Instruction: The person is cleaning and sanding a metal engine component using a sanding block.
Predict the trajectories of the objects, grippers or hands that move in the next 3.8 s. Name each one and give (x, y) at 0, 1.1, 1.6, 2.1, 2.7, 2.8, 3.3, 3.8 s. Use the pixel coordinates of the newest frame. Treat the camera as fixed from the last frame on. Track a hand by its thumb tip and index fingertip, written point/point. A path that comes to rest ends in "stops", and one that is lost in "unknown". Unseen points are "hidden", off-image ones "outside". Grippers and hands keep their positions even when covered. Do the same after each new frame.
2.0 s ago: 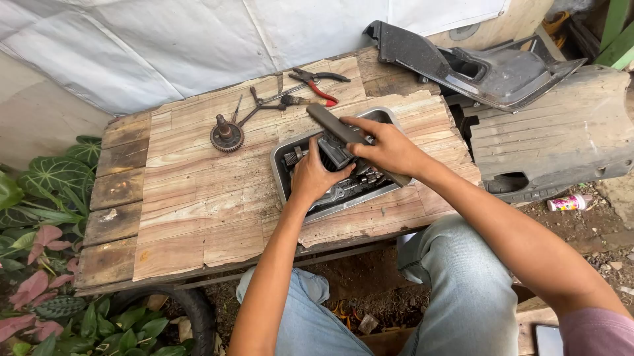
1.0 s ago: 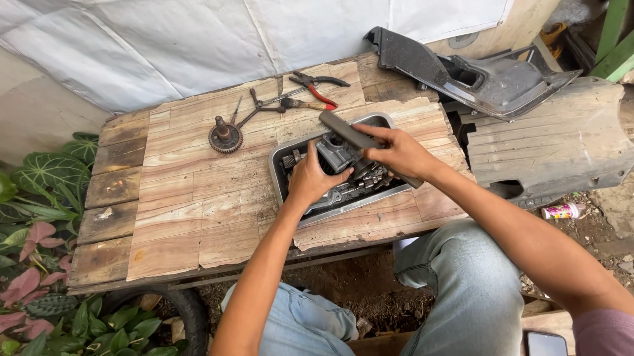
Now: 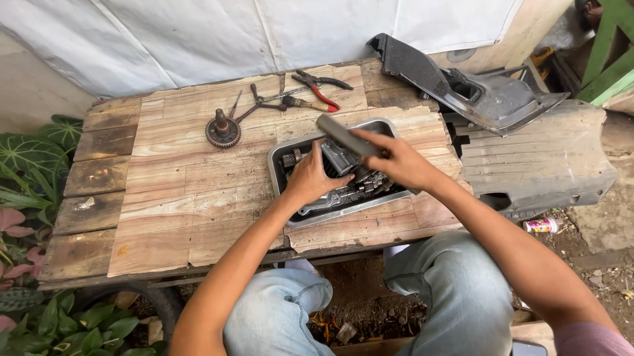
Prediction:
wire brush with flat wooden handle: (365, 150) (360, 133) (364, 123) (363, 123) (364, 121) (366, 119) (373, 109) (365, 124)
finned metal engine cylinder: (340, 157) (339, 147) (343, 137) (345, 153) (342, 149) (343, 148) (356, 144) (350, 153)
left hand: (352, 176)/(327, 141) (354, 166)/(331, 129) (359, 147)/(324, 115) (363, 142)/(340, 121) (317, 133)/(322, 141) (316, 132)/(324, 140) (324, 126)/(333, 128) (318, 126)/(329, 132)
right hand: (361, 159)/(351, 131) (351, 143)/(356, 125) (355, 131)/(356, 124) (352, 166)/(356, 132) (353, 152)/(359, 133) (355, 143)/(360, 131) (358, 136)/(364, 129) (354, 140)/(357, 130)

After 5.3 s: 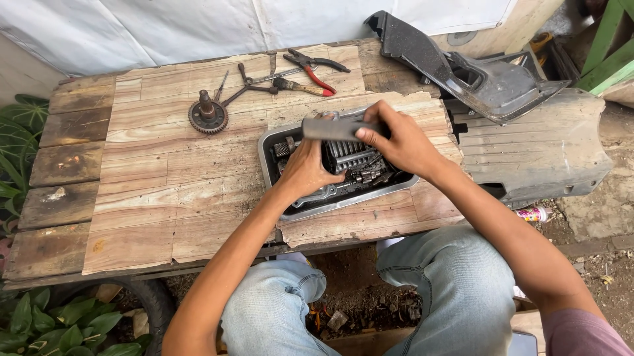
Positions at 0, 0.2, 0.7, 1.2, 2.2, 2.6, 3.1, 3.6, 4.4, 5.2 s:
wire brush with flat wooden handle: (361, 131) (369, 132) (358, 139) (370, 134) (370, 137) (363, 134) (391, 126) (397, 128) (387, 125) (371, 126)
right hand: (356, 131)/(365, 122) (369, 130)/(374, 121) (347, 135)/(363, 125) (361, 129)/(376, 122) (361, 134)/(377, 121) (353, 130)/(372, 118) (382, 121)/(402, 115) (386, 119)/(406, 115) (376, 118)/(395, 113) (358, 119)/(378, 112)

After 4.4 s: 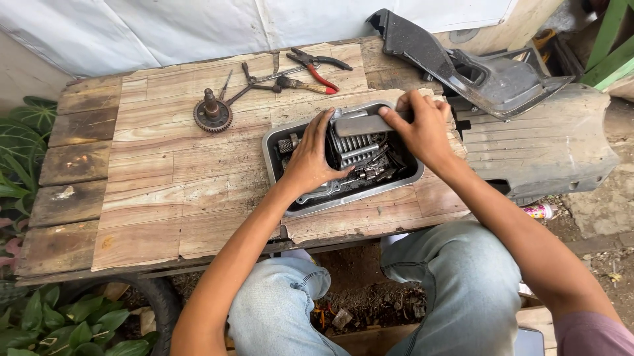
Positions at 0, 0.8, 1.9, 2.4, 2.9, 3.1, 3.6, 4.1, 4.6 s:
wire brush with flat wooden handle: (390, 121) (374, 122) (369, 127) (389, 121) (401, 122) (379, 132) (391, 123) (402, 126) (370, 136)
right hand: (379, 114)/(398, 109) (361, 116)/(382, 108) (355, 120)/(375, 110) (380, 114)/(399, 106) (388, 114)/(410, 106) (364, 127)/(384, 116) (379, 115)/(400, 108) (388, 118)/(409, 112) (357, 132)/(373, 125)

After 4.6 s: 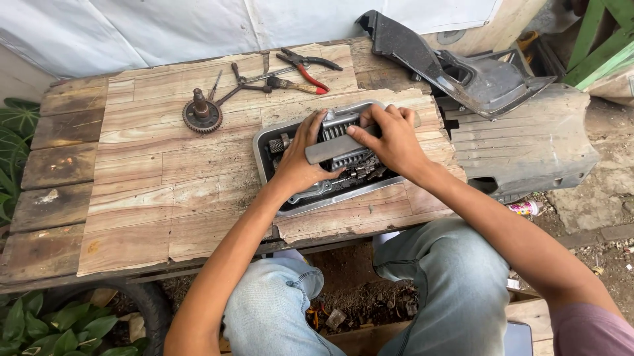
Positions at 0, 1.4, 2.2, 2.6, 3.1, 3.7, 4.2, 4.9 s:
wire brush with flat wooden handle: (361, 137) (379, 132) (390, 133) (376, 136) (366, 139) (394, 130) (386, 130) (400, 129)
right hand: (348, 133)/(363, 126) (368, 126)/(383, 123) (379, 127)/(393, 124) (368, 130)/(379, 124) (354, 134)/(366, 129) (383, 122)/(397, 121) (376, 122)/(389, 122) (387, 121)/(403, 122)

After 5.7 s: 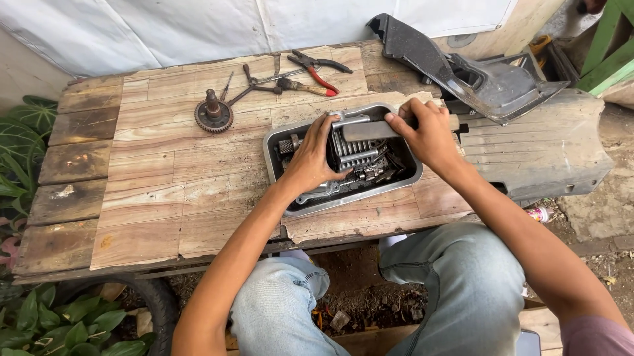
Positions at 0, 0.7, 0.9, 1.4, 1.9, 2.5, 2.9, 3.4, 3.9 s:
wire brush with flat wooden handle: (399, 128) (404, 133) (401, 130) (393, 138) (377, 139) (382, 126) (373, 129) (382, 136) (393, 130)
finned metal engine cylinder: (355, 144) (358, 147) (358, 154) (359, 161) (358, 161) (357, 161) (355, 154) (351, 160) (349, 153)
left hand: (348, 173)/(337, 112) (353, 178)/(335, 108) (359, 196)/(332, 117) (357, 192)/(343, 126) (354, 179)/(346, 126) (355, 171)/(344, 119) (354, 167)/(334, 115) (349, 169)/(332, 124) (332, 155)/(333, 121)
right hand: (388, 120)/(404, 119) (394, 129)/(408, 125) (388, 126)/(398, 122) (386, 123)/(390, 125) (366, 126)/(377, 125) (367, 113)/(382, 114) (367, 141)/(364, 114) (381, 146)/(368, 129) (384, 133)/(377, 122)

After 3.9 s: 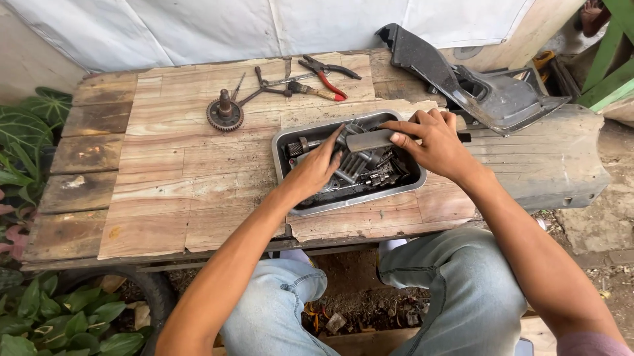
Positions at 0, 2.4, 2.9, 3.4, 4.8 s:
wire brush with flat wooden handle: (400, 135) (399, 132) (389, 136) (395, 132) (383, 131)
left hand: (339, 157)/(341, 124) (340, 236)/(338, 237) unknown
right hand: (391, 138)/(385, 126) (385, 134)/(396, 128) (373, 137)/(386, 132) (379, 134)/(393, 133) (369, 138)/(383, 123)

